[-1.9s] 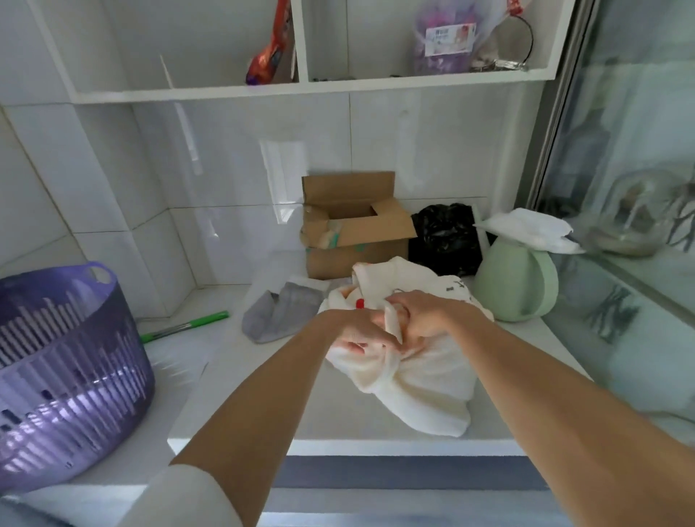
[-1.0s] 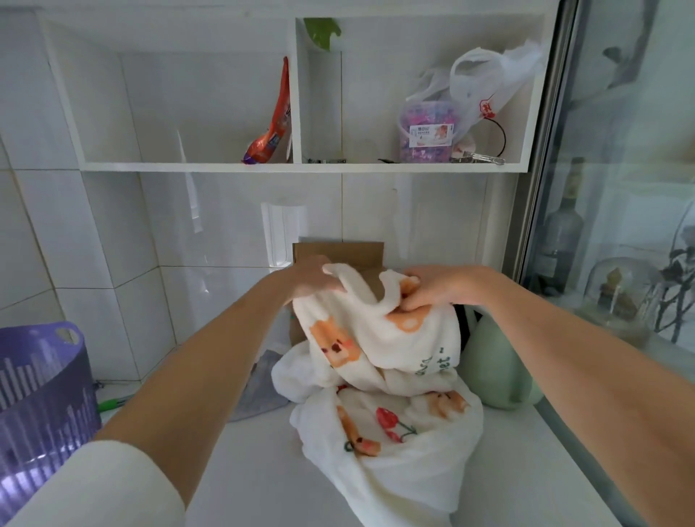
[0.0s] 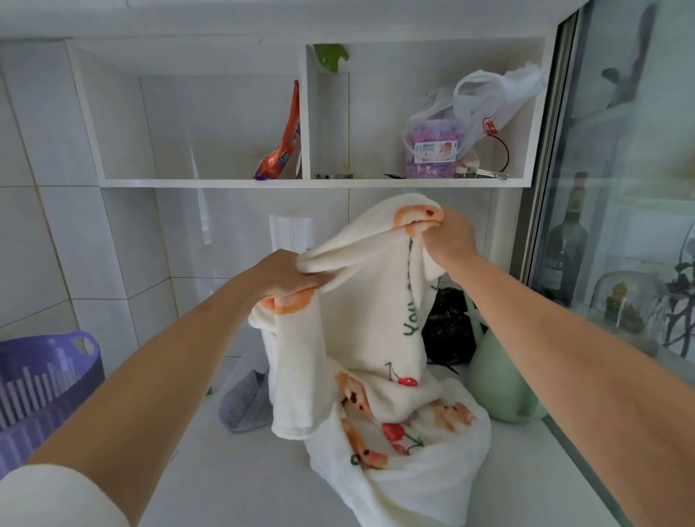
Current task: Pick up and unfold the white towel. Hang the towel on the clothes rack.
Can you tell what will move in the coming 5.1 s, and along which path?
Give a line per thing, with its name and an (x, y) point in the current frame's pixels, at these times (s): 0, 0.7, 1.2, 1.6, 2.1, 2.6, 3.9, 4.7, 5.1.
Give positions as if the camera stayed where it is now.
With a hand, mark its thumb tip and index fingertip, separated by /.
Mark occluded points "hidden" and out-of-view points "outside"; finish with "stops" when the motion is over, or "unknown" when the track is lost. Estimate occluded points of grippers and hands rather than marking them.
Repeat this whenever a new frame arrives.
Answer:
white bear-print towel: (364, 315) (348, 329) outside hidden hidden hidden hidden hidden hidden
left hand: (335, 276)/(308, 285) (265, 264)/(269, 254) (244, 515)/outside unknown
right hand: (434, 221)/(421, 227) (447, 230)/(449, 249) (563, 344)/(504, 362) unknown

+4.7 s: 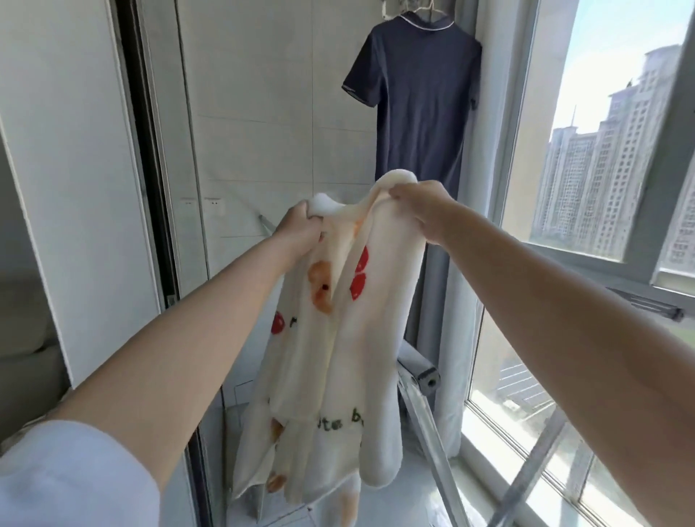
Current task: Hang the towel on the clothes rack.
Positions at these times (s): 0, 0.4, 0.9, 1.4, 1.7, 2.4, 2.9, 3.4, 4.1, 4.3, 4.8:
white bear-print towel: (337, 348) (371, 326) (377, 310) (350, 347) (341, 344) (340, 334) (319, 295) (322, 307) (310, 281) (305, 279) (295, 271)
left hand: (314, 217)/(324, 210) (370, 229)/(374, 225) (392, 214)/(402, 213) (367, 254)/(375, 258) (302, 245)/(306, 247) (301, 277)/(304, 284) (294, 240)/(293, 237) (292, 267)/(289, 257) (277, 224)/(280, 226) (282, 222)/(279, 219) (273, 215)/(271, 219)
right hand: (398, 188)/(401, 197) (411, 223)/(422, 222) (457, 235)/(454, 232) (368, 249)/(372, 249) (303, 278)/(310, 261) (341, 227)/(347, 228) (336, 218)/(354, 203) (300, 261)/(302, 252) (305, 215)/(315, 217) (313, 215)/(318, 219) (301, 218)/(297, 222)

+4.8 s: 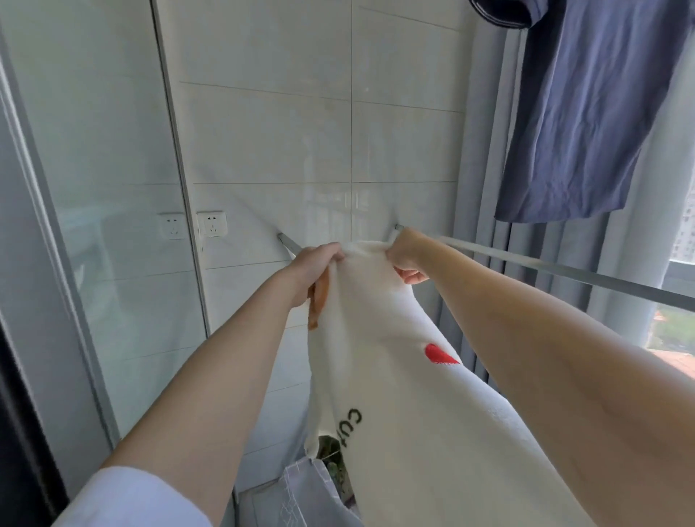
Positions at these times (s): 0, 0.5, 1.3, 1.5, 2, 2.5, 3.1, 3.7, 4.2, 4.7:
white bear-print towel: (418, 402) (377, 368) (372, 339) (379, 349) (448, 430) outside (502, 494) outside outside outside
left hand: (343, 257)/(338, 267) (310, 269)/(315, 264) (320, 262)/(309, 249) (322, 267)/(319, 262) (368, 283)/(372, 284) (461, 345)/(469, 350) (490, 371)/(462, 388) (464, 353)/(462, 364) (692, 493)/(689, 517) outside
right hand: (396, 259)/(389, 268) (361, 251)/(365, 237) (353, 246)/(350, 245) (340, 264)/(344, 266) (388, 323)/(393, 319) (573, 499)/(565, 466) outside outside unknown

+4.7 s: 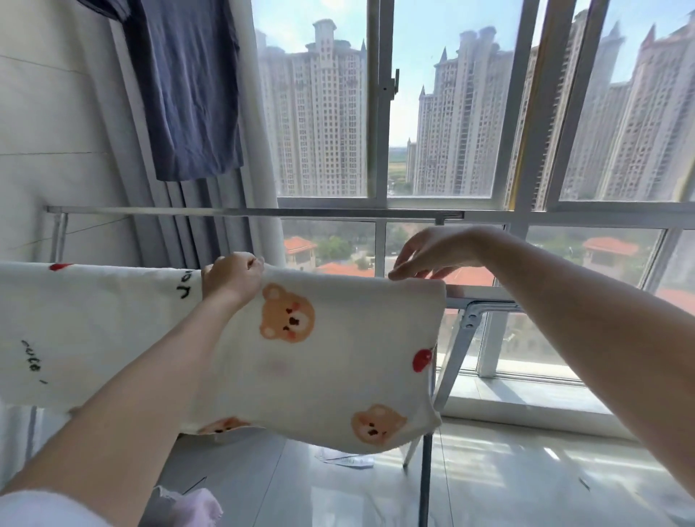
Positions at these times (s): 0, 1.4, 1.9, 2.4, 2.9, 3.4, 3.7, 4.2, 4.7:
white bear-print towel: (239, 353) (247, 354) (240, 352) (264, 354) (255, 346) (254, 350) (267, 354) (266, 352) (272, 350)
left hand: (258, 258)/(255, 280) (403, 275)/(396, 276) (395, 321)/(385, 300) (479, 389)/(427, 375) (399, 425)/(398, 411) (426, 429)/(424, 422) (463, 439)/(454, 421) (463, 454)/(457, 447) (307, 464)/(317, 471)
right hand: (390, 278)/(395, 273) (430, 283)/(433, 279) (426, 282)/(425, 276) (452, 407)/(445, 402) (428, 413)/(435, 387) (427, 446)/(437, 445) (444, 481)/(440, 488) (463, 482)/(467, 491) (367, 516)/(368, 519)

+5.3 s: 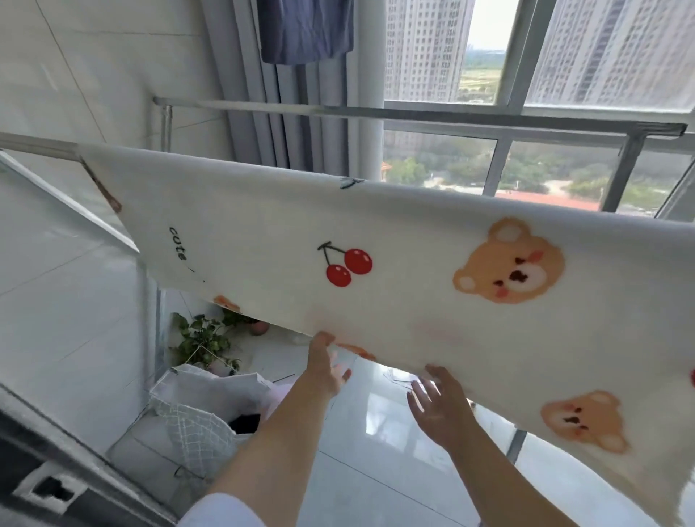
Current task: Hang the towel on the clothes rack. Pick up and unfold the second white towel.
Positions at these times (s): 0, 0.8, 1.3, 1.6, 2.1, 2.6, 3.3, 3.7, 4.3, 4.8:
left hand: (339, 339)/(344, 335) (358, 395)/(364, 393) outside outside unknown
right hand: (426, 368)/(426, 368) (434, 418)/(431, 410) outside outside unknown

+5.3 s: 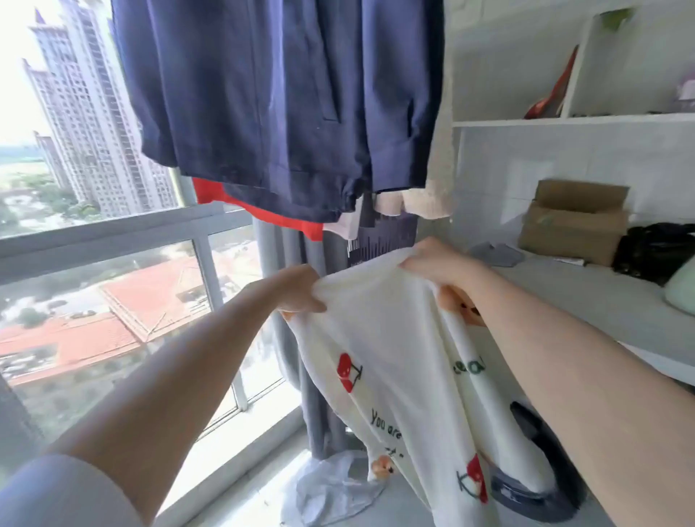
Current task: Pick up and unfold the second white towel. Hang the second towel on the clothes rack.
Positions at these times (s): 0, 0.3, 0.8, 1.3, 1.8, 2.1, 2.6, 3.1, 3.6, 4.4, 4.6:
white bear-print towel: (407, 375) (189, 459) outside hidden hidden hidden hidden hidden hidden hidden hidden
left hand: (320, 311)/(308, 305) (33, 416)/(30, 413) unknown
right hand: (401, 268)/(407, 272) (205, 329)/(236, 335) outside unknown

